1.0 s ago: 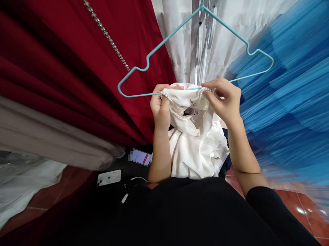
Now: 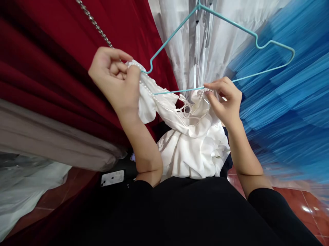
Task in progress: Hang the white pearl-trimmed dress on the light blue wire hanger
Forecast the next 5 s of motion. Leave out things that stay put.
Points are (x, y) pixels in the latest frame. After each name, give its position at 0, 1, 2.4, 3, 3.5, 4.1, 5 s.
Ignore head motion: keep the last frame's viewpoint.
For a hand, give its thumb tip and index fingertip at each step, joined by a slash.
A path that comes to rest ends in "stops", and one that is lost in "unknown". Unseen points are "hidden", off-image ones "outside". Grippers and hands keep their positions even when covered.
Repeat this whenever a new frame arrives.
white pearl-trimmed dress: (190, 135) (195, 127) (190, 130) (190, 128) (193, 133) (196, 132) (192, 135)
light blue wire hanger: (204, 51) (194, 50) (196, 52) (199, 52) (190, 50) (188, 51) (204, 50)
left hand: (139, 58)/(130, 60) (155, 83)/(163, 93) (156, 91)/(165, 91) (112, 73)/(114, 70) (165, 93)/(166, 89) (162, 92)/(162, 92) (166, 95)/(158, 91)
right hand: (209, 91)/(203, 87) (269, 85)/(297, 65) (197, 94)/(189, 90) (200, 94)/(191, 90) (200, 96)/(189, 90) (261, 49)/(256, 48) (213, 94)/(205, 89)

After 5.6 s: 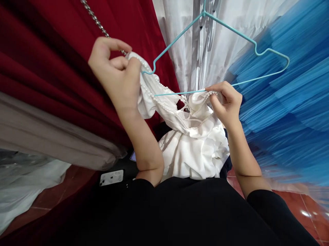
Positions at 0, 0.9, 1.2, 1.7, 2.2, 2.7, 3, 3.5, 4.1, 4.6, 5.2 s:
white pearl-trimmed dress: (191, 136) (195, 134) (196, 127) (194, 130) (193, 130) (191, 129) (191, 127) (193, 133) (196, 133) (198, 132) (195, 134)
light blue wire hanger: (206, 55) (202, 54) (197, 55) (196, 55) (201, 54) (202, 54) (202, 54) (200, 54) (195, 54) (192, 54) (192, 55)
left hand: (133, 68)/(127, 50) (166, 86)/(170, 94) (163, 86)/(167, 96) (163, 86)/(168, 96) (159, 88)/(178, 91) (168, 82)/(152, 61) (132, 62)/(136, 60) (170, 97)/(170, 93) (176, 93)/(180, 91) (172, 93)/(172, 90) (172, 91)/(171, 89)
right hand: (214, 96)/(205, 91) (227, 90)/(219, 88) (289, 66)/(302, 58) (255, 46)/(259, 34) (197, 97)/(191, 91) (199, 99)/(192, 92) (201, 97)/(193, 88) (199, 97)/(191, 89) (201, 98)/(191, 91) (244, 64)/(238, 51) (250, 94)/(242, 92)

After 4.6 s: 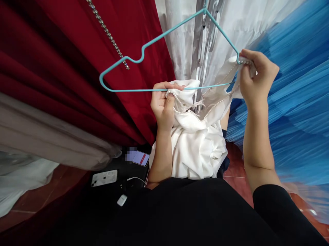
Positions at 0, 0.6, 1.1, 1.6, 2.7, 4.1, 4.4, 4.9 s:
white pearl-trimmed dress: (197, 133) (194, 134) (195, 136) (190, 135) (199, 132) (195, 130) (192, 130) (191, 127)
light blue wire hanger: (195, 53) (195, 54) (205, 53) (208, 55) (206, 54) stops
left hand: (173, 92)/(173, 89) (173, 90)/(172, 88) (173, 95)/(169, 90) (118, 79)/(117, 75) (175, 83)/(178, 93) (171, 89)/(180, 92) (169, 84)/(151, 67) (114, 73)/(116, 65)
right hand: (244, 67)/(239, 54) (249, 96)/(241, 94) (216, 93)/(205, 90) (218, 94)/(207, 92) (247, 89)/(248, 83) (196, 95)/(192, 87) (199, 95)/(192, 89) (204, 94)/(195, 89)

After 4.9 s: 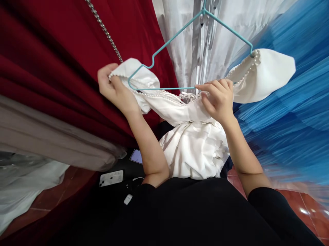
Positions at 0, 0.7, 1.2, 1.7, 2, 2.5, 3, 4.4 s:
white pearl-trimmed dress: (192, 127) (195, 133) (197, 130) (195, 130) (198, 133) (197, 135) (191, 135) (198, 130)
light blue wire hanger: (203, 52) (196, 52) (193, 52) (190, 52) (194, 52) (200, 53) (205, 53) (195, 55)
left hand: (115, 76)/(117, 68) (165, 88)/(166, 89) (163, 88)/(164, 89) (160, 87)/(161, 89) (165, 89)/(166, 89) (174, 96)/(172, 92) (127, 94)/(119, 91) (160, 83)/(163, 94)
right hand: (204, 93)/(195, 89) (222, 81)/(218, 72) (263, 65)/(255, 61) (243, 67)/(238, 68) (238, 97)/(234, 94) (207, 90)/(202, 86) (210, 91)/(206, 88) (260, 87)/(263, 86)

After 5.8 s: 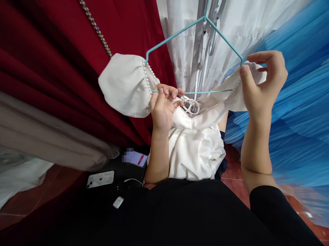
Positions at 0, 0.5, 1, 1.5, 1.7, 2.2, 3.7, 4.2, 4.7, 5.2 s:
white pearl-trimmed dress: (195, 131) (193, 132) (192, 130) (189, 132) (190, 134) (195, 134) (190, 136) (192, 136) (196, 135) (198, 129)
light blue wire hanger: (199, 57) (207, 57) (207, 58) (201, 58) (203, 57) (198, 57) (208, 58) (209, 59) (211, 57) (200, 58)
left hand: (166, 84)/(167, 95) (187, 97)/(190, 98) (156, 75)/(153, 63) (137, 83)/(138, 81) (175, 97)/(173, 85) (164, 87)/(169, 89) (124, 80)/(120, 75) (143, 76)/(153, 85) (176, 87)/(179, 92) (168, 86)/(168, 92)
right hand: (245, 67)/(249, 60) (201, 95)/(192, 92) (201, 97)/(193, 93) (197, 100)/(189, 93) (196, 100)/(188, 91) (246, 76)/(245, 58) (211, 96)/(205, 89) (211, 96)/(205, 91) (221, 98)/(217, 86) (283, 74)/(308, 47)

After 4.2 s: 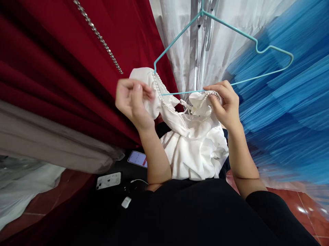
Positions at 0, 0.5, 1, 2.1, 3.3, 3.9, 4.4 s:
white pearl-trimmed dress: (192, 136) (196, 135) (197, 128) (189, 130) (192, 134) (196, 131) (197, 137)
light blue wire hanger: (205, 55) (206, 53) (194, 55) (196, 54) (194, 53) (189, 54) (201, 53)
left hand: (136, 79)/(147, 87) (172, 87)/(176, 92) (163, 87)/(164, 93) (145, 95)/(143, 89) (163, 87)/(171, 92) (156, 85)/(160, 88) (166, 86)/(169, 90)
right hand: (209, 94)/(203, 89) (220, 95)/(215, 83) (287, 64)/(314, 31) (194, 98)/(190, 90) (199, 99)/(192, 91) (270, 56)/(270, 53) (210, 104)/(208, 94)

